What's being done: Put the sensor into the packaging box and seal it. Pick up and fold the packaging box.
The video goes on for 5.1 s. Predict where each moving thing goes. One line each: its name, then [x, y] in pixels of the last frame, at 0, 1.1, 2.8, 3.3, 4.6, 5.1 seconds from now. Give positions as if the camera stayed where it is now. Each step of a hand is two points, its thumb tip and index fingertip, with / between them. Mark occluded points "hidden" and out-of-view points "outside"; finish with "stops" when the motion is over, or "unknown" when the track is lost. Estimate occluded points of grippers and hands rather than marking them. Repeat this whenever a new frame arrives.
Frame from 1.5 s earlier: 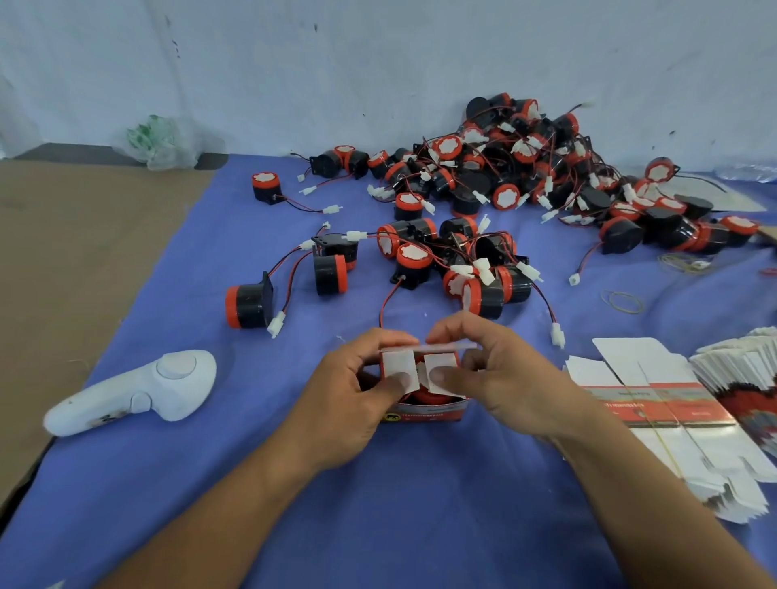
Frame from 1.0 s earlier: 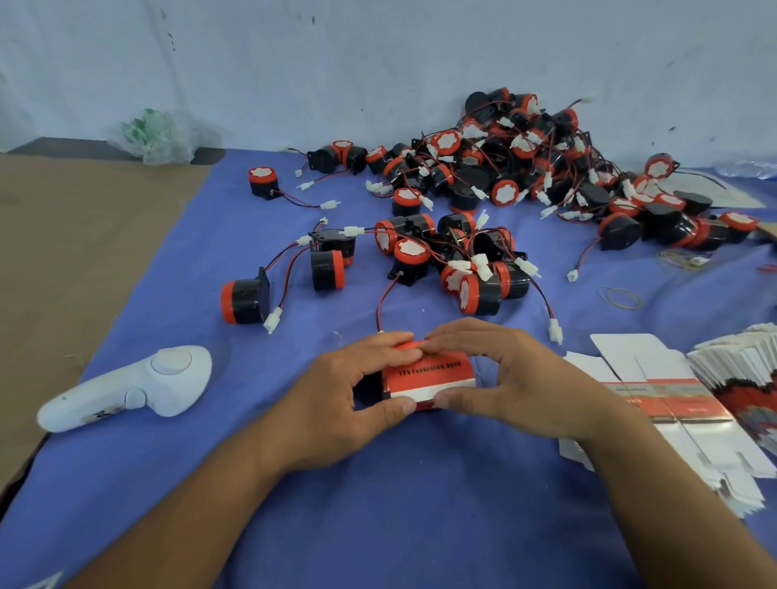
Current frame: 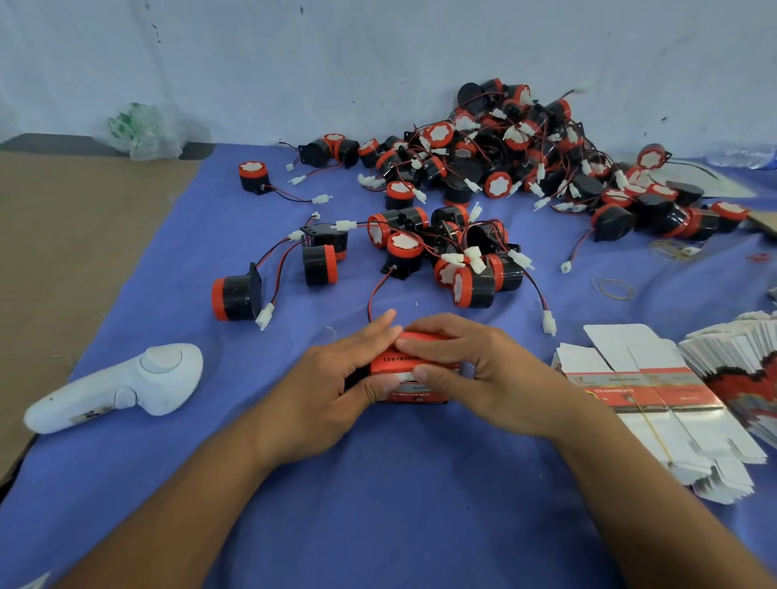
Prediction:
red and white packaging box: [641, 390] [641, 390] [641, 390] [637, 384] outside [444, 271]
left hand: [394, 376]/[396, 313] [389, 388]/[408, 349] [380, 362]/[384, 367] [383, 364]/[385, 371] [383, 361]/[385, 368] [389, 322]/[393, 296]
right hand: [417, 366]/[395, 339] [419, 368]/[402, 335] [549, 507]/[537, 426] [679, 419]/[716, 440] outside [498, 302]/[501, 301]

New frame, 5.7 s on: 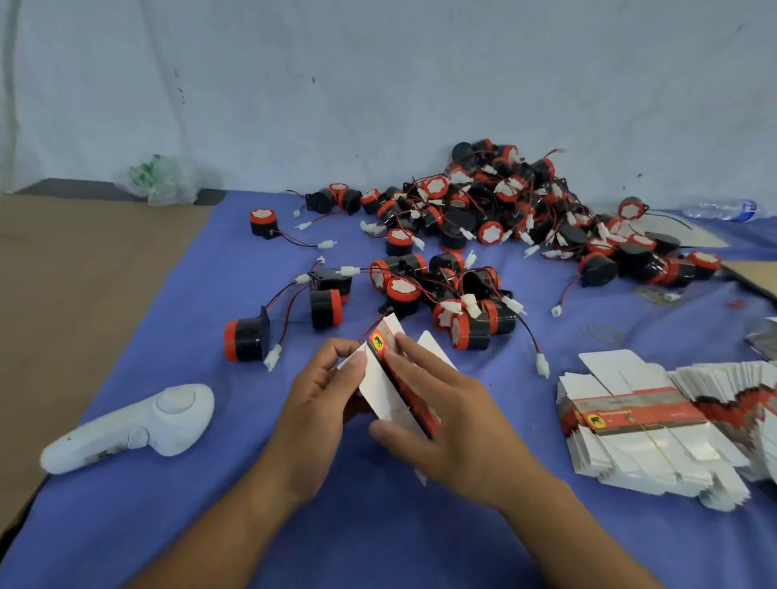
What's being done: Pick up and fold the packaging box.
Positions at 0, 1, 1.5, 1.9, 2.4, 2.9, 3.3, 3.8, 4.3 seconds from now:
red and white packaging box: [402, 379] [396, 354] [430, 418] [454, 405] [460, 407] [439, 405] [403, 394] [413, 389] [407, 386]
left hand: [365, 355]/[382, 359] [366, 371]/[376, 405] [399, 407]/[400, 319] [457, 445]/[423, 337] [446, 416]/[439, 350] [397, 373]/[416, 345] [369, 373]/[385, 354] [402, 387]/[386, 333] [441, 416]/[402, 333]
right hand: [372, 423]/[385, 338] [409, 394]/[401, 339] [412, 370]/[395, 344] [423, 352]/[405, 369] [459, 360]/[419, 352] [433, 397]/[408, 362] [439, 343]/[384, 344] [429, 352]/[414, 346] [437, 356]/[411, 366]

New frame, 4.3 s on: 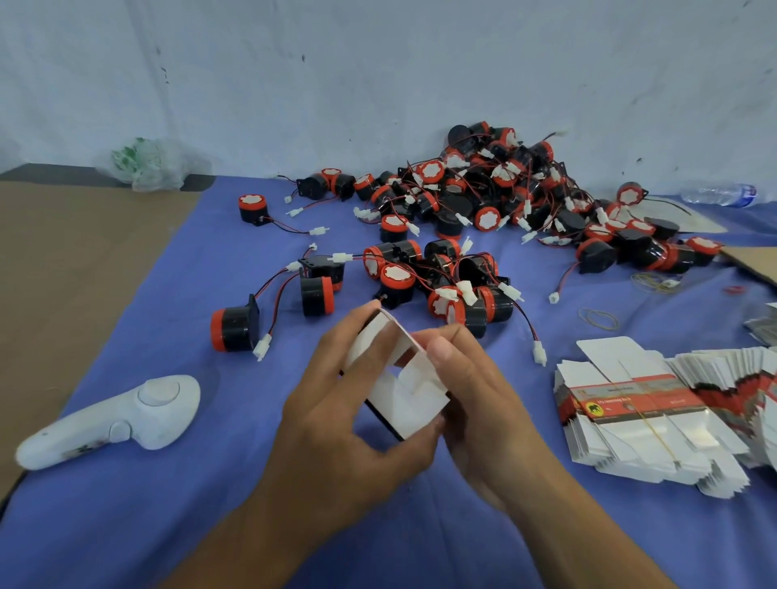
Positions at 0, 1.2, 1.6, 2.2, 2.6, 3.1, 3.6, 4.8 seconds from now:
left hand: [434, 408]/[394, 321] [428, 414]/[390, 324] [432, 417]/[389, 317] [422, 416]/[383, 319] [420, 414]/[379, 322] [417, 405]/[376, 319] [423, 418]/[374, 318] [428, 430]/[379, 314]
right hand: [430, 345]/[403, 356] [399, 376]/[389, 339] [404, 368]/[392, 315] [405, 363]/[418, 294] [400, 368]/[413, 295] [400, 368]/[414, 298] [407, 367]/[406, 305] [418, 363]/[399, 319]

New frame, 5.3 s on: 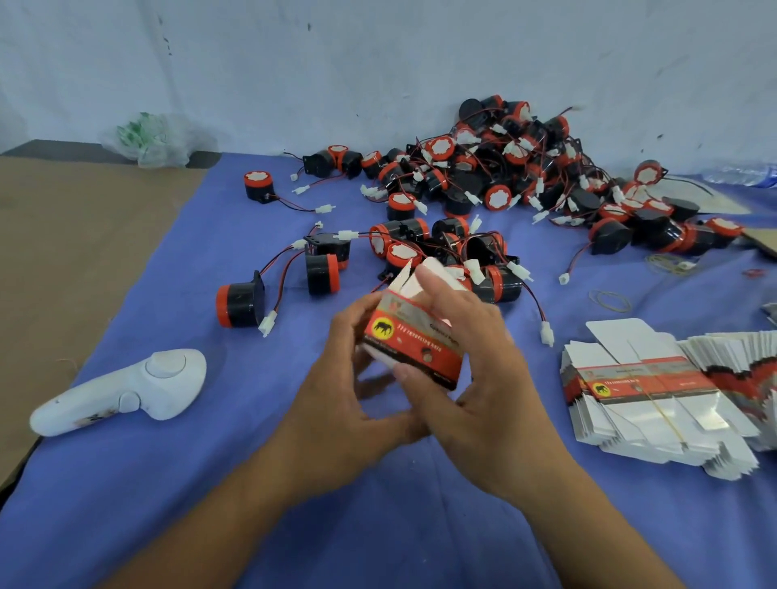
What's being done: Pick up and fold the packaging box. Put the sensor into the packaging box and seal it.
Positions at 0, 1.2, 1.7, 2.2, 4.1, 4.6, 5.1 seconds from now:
red and white packaging box: [415, 333] [432, 373] [401, 387] [406, 371] [392, 371] [402, 380] [411, 382]
black and red wired sensor: [480, 291] [480, 291] [480, 291] [480, 291] [414, 374] [418, 384] [429, 378]
left hand: [442, 415]/[402, 301] [394, 367]/[400, 326] [355, 341]/[378, 311] [417, 409]/[390, 356] [398, 414]/[381, 357] [408, 432]/[385, 367] [383, 350]/[376, 357]
right hand: [398, 362]/[414, 270] [463, 343]/[456, 289] [438, 375]/[423, 356] [470, 305]/[465, 278] [396, 371]/[420, 372] [409, 359]/[424, 380] [414, 359]/[434, 361]

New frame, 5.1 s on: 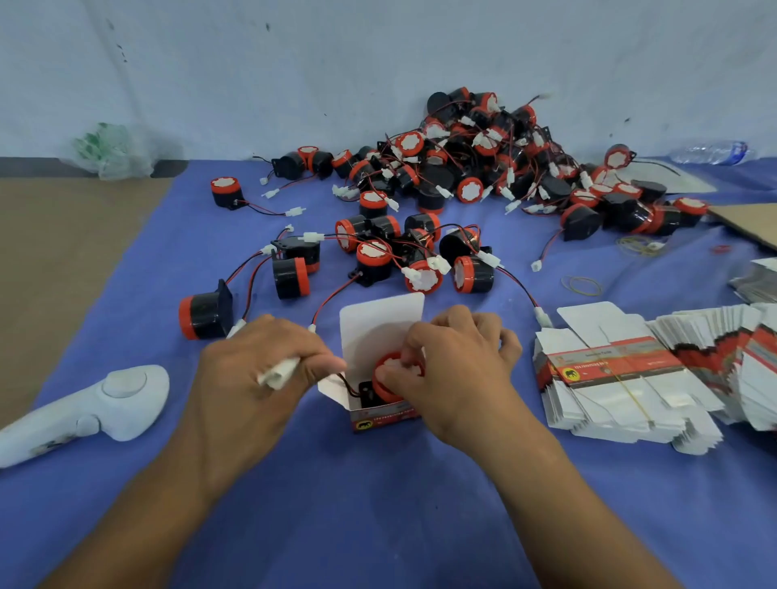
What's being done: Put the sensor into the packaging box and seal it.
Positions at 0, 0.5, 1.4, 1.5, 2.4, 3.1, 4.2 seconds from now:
red and white packaging box: [381, 383] [379, 381] [367, 384] [365, 384] [354, 356] [370, 376] [379, 374]
black and red wired sensor: [390, 379] [394, 379] [371, 392] [370, 389] [360, 363] [373, 373] [390, 388]
left hand: [342, 354]/[337, 361] [358, 372]/[363, 388] [357, 383]/[361, 392] [351, 382]/[357, 389] [341, 356]/[361, 349] [342, 361]/[321, 352] [369, 365]/[375, 342]
right hand: [383, 359]/[404, 360] [387, 391]/[363, 372] [366, 354]/[344, 355] [346, 368]/[335, 370] [343, 371]/[350, 381] [386, 371]/[364, 370] [404, 377]/[374, 363]

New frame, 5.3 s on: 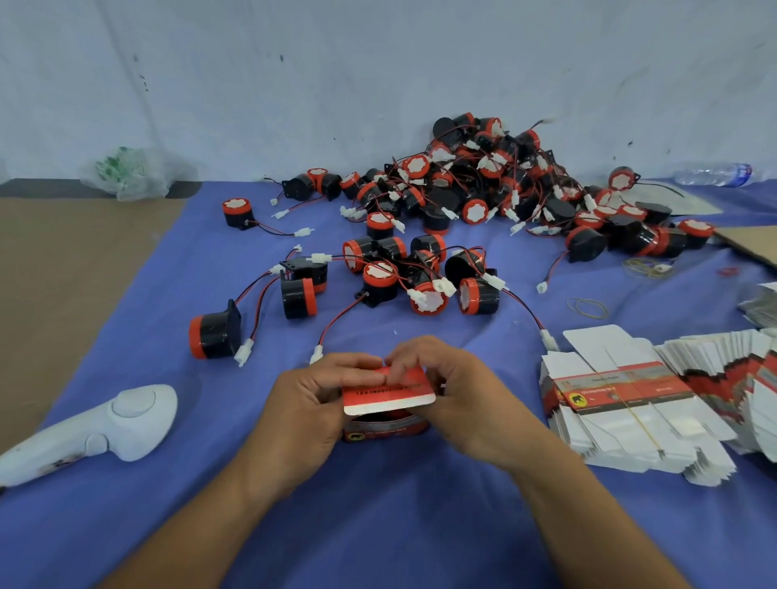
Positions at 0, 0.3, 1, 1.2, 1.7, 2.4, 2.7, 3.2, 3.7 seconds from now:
red and white packaging box: [386, 402] [389, 396] [385, 401] [387, 401] [386, 399] [375, 380] [371, 379] [380, 378] [373, 377]
left hand: [361, 403]/[388, 378] [375, 418]/[398, 371] [363, 401]/[373, 364] [355, 405]/[371, 368] [377, 422]/[382, 369] [361, 392]/[371, 355] [369, 406]/[374, 356] [368, 387]/[379, 373] [364, 383]/[385, 363]
right hand: [403, 397]/[388, 380] [394, 414]/[380, 375] [394, 399]/[372, 373] [401, 399]/[373, 377] [400, 390]/[383, 366] [396, 377]/[399, 378] [398, 375]/[398, 373] [388, 392]/[393, 397] [394, 382]/[384, 371]

